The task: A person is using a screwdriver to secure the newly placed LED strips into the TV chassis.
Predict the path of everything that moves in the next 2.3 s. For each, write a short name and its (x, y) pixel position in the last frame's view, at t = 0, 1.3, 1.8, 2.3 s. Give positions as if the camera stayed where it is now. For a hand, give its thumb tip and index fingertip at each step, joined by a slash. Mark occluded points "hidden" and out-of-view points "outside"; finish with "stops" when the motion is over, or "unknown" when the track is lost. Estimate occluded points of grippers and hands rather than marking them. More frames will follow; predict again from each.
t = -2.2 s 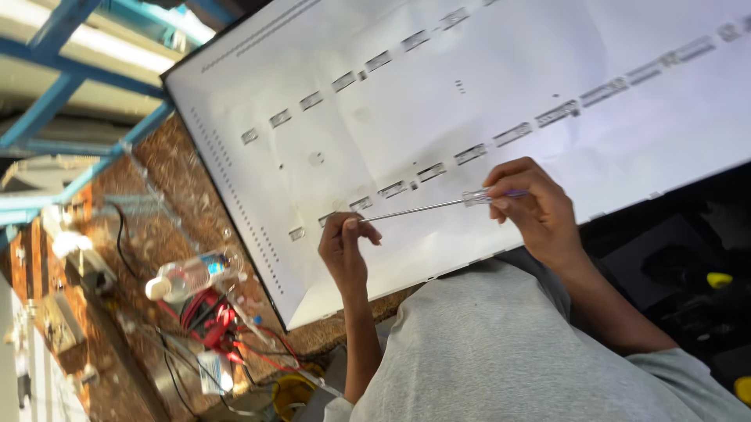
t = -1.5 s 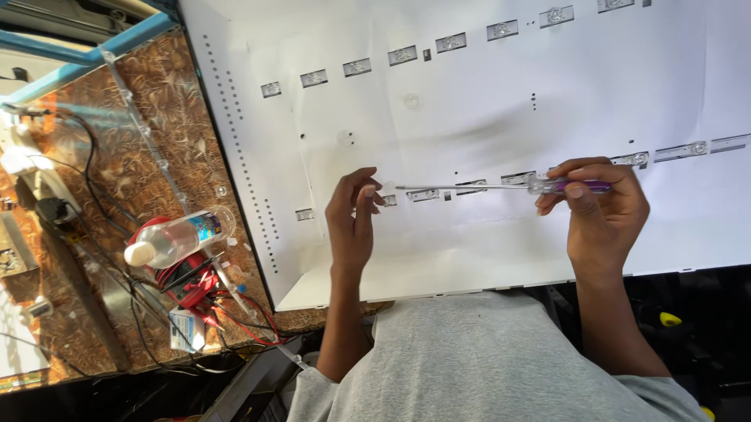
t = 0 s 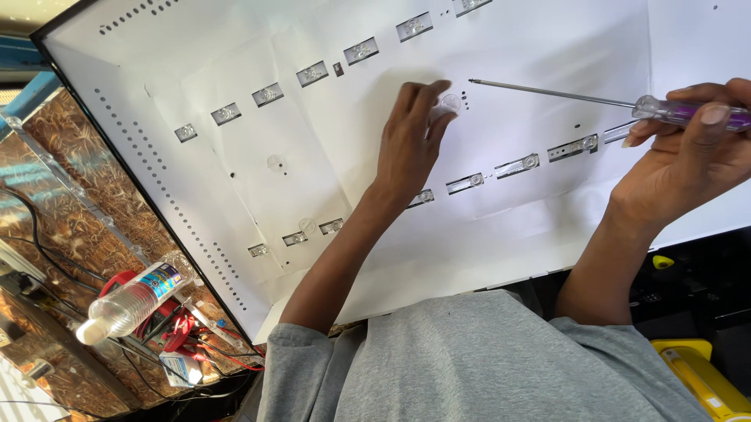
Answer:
purple-handled screwdriver: (622, 104) (614, 110) (606, 108) (606, 106)
clear plastic support pin: (446, 104) (459, 105) (458, 104) (462, 99)
small dark screw: (472, 80) (463, 93) stops
left hand: (448, 112)/(448, 87) (461, 107)/(457, 102) stops
right hand: (721, 107)/(723, 89) (708, 109)/(709, 94) (706, 103)/(703, 88) (702, 101)/(698, 85)

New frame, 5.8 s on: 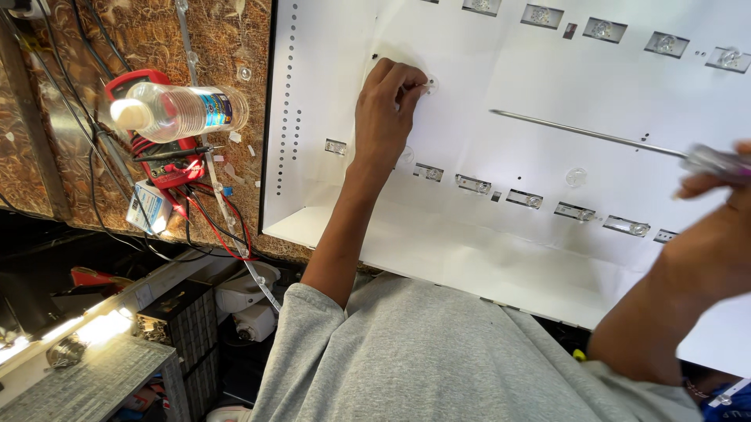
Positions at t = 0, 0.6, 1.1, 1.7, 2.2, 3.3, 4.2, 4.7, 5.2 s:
purple-handled screwdriver: (651, 148) (504, 54) (480, 53) (455, 68) (465, 70) (615, 225) (612, 160) (496, 84) (478, 82)
small dark screw: (492, 111) (418, 77) (412, 85) (405, 92) (402, 95) (431, 125) (445, 129) (416, 88) (410, 87)
left hand: (416, 88)/(422, 88) (418, 85)/(423, 86) (419, 85)/(423, 86) (419, 85)/(423, 86) (419, 86)/(422, 85) (418, 135)/(442, 114) (418, 98)/(417, 78) (422, 88)/(425, 84) (425, 87)/(426, 82)
right hand: outside/(729, 141) (541, 25)/(555, 18) (508, 17)/(511, 16) (472, 44)/(476, 37) (487, 47)/(492, 39) outside (695, 165)/(747, 156) (522, 75)/(539, 62) (496, 75)/(511, 64)

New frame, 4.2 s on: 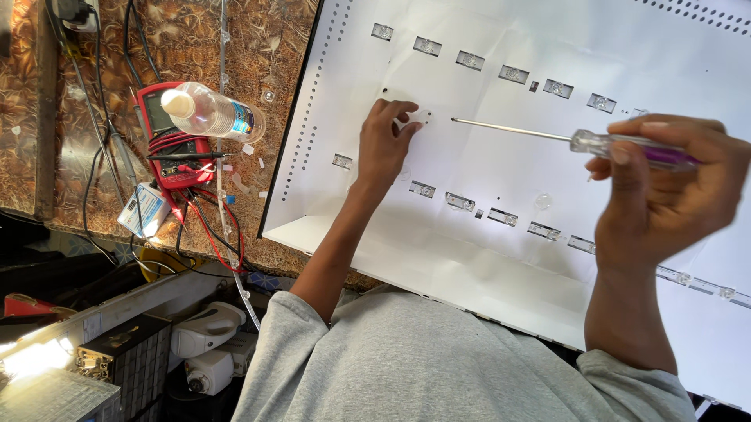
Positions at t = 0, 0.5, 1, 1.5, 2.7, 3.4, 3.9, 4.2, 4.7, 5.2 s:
purple-handled screwdriver: (573, 140) (489, 94) (475, 93) (443, 104) (417, 98) (432, 94) (444, 91) (451, 89) (467, 107) (479, 115)
small dark screw: (453, 120) (429, 94) (424, 94) (418, 104) (411, 118) (413, 119) stops
right hand: (626, 135)/(656, 132) (507, 87)/(519, 80) (488, 88)/(499, 80) (453, 107)/(454, 107) (398, 74)/(445, 77) (379, 77)/(413, 82) (442, 75)/(464, 75) (443, 69)/(476, 73) (468, 86)/(505, 98) (491, 106)/(534, 112)

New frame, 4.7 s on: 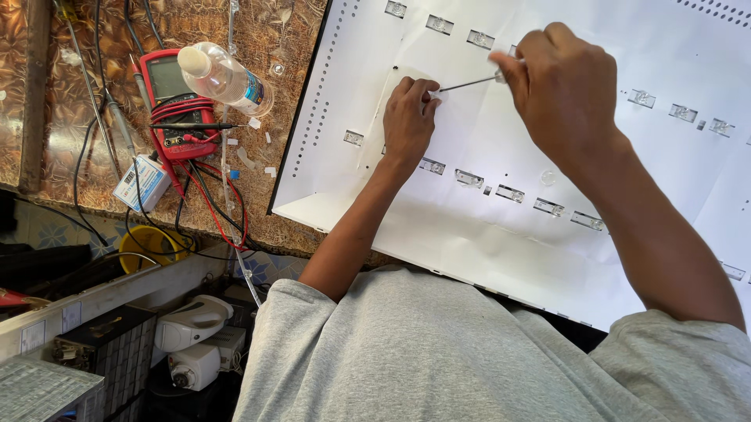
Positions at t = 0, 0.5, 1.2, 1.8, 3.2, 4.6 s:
purple-handled screwdriver: (490, 77) (501, 85) (501, 71) (498, 76) (715, 202) (685, 190)
clear plastic support pin: (437, 96) (437, 97) (443, 98) (443, 98) (620, 141) (614, 134)
small dark screw: (440, 90) (440, 91) (448, 91) (445, 94) (659, 119) (598, 145)
left hand: (433, 103)/(437, 90) (433, 102)/(437, 90) (315, 73)/(305, 53) (354, 83)/(340, 53) (586, 150)/(592, 147) (578, 151)/(581, 151)
right hand: (493, 56)/(528, 67) (515, 76)/(554, 83) (528, 65)/(525, 54) (529, 71)/(523, 57) (744, 232)/outside (716, 194)/(733, 202)

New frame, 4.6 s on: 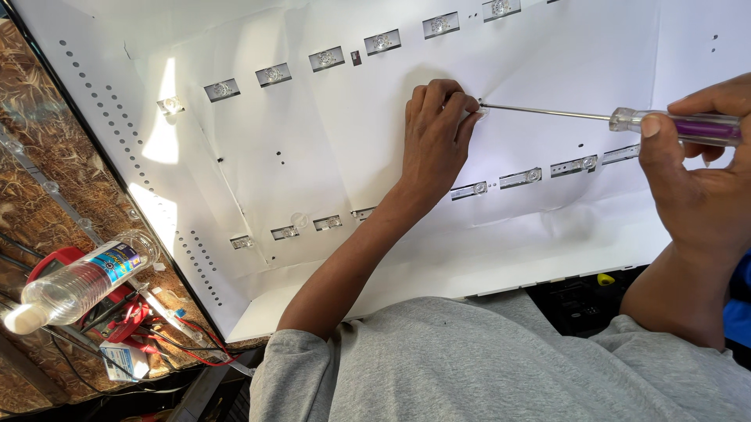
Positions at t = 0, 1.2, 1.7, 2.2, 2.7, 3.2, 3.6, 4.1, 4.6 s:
purple-handled screwdriver: (610, 117) (591, 136) (613, 128) (622, 118) (620, 126) (617, 128) (596, 117) (561, 101) (564, 111)
clear plastic support pin: (479, 110) (478, 106) (466, 105) (462, 103) (461, 104) (466, 101) (471, 101) (482, 102) (484, 99)
right hand: (649, 111)/(679, 107) (620, 149)/(644, 141) (659, 138)/(676, 132) (684, 120)/(702, 116) (670, 130)/(687, 129) (661, 132)/(683, 136) (635, 136)/(645, 116) (568, 108)/(597, 83) (588, 130)/(581, 114)

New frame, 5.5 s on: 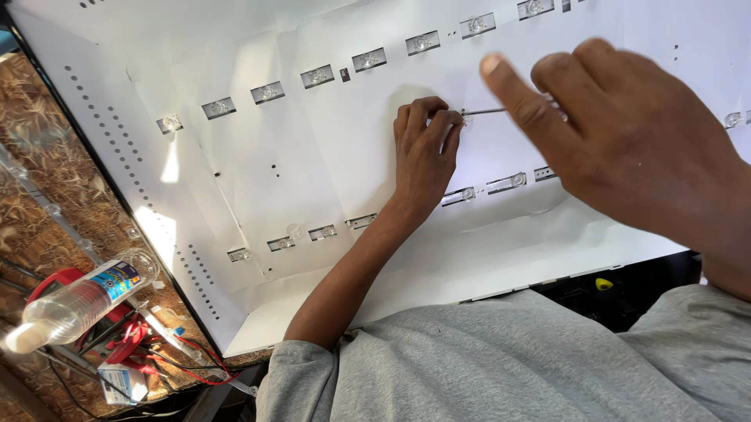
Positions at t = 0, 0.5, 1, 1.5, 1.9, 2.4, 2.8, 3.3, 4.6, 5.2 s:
purple-handled screwdriver: (502, 110) (491, 120) (514, 118) (517, 113) (505, 117) (491, 122) (501, 111) (505, 104) (645, 197) (650, 204)
clear plastic support pin: (462, 120) (462, 117) (460, 118) (462, 116) (463, 114) (465, 112) (464, 111) (464, 113) (461, 100) (461, 100)
small dark screw: (464, 114) (462, 111) hidden hidden hidden (464, 106) (464, 105) (464, 104) (461, 95) (461, 95)
left hand: (450, 122)/(459, 124) (454, 123)/(460, 122) (454, 124)/(459, 121) (457, 121)/(463, 120) (457, 121)/(457, 123) (456, 120)/(461, 117) (456, 119)/(462, 118) (458, 120)/(461, 120) (417, 69)/(452, 17) (420, 68)/(445, 11)
right hand: (554, 87)/(497, 65) (519, 119)/(519, 111) (506, 126)/(508, 121) (554, 116)/(520, 122) (551, 112)/(526, 134) (535, 119)/(499, 107) (547, 106)/(527, 99) (506, 92)/(550, 87) (708, 232)/(680, 232) (713, 240)/(680, 237)

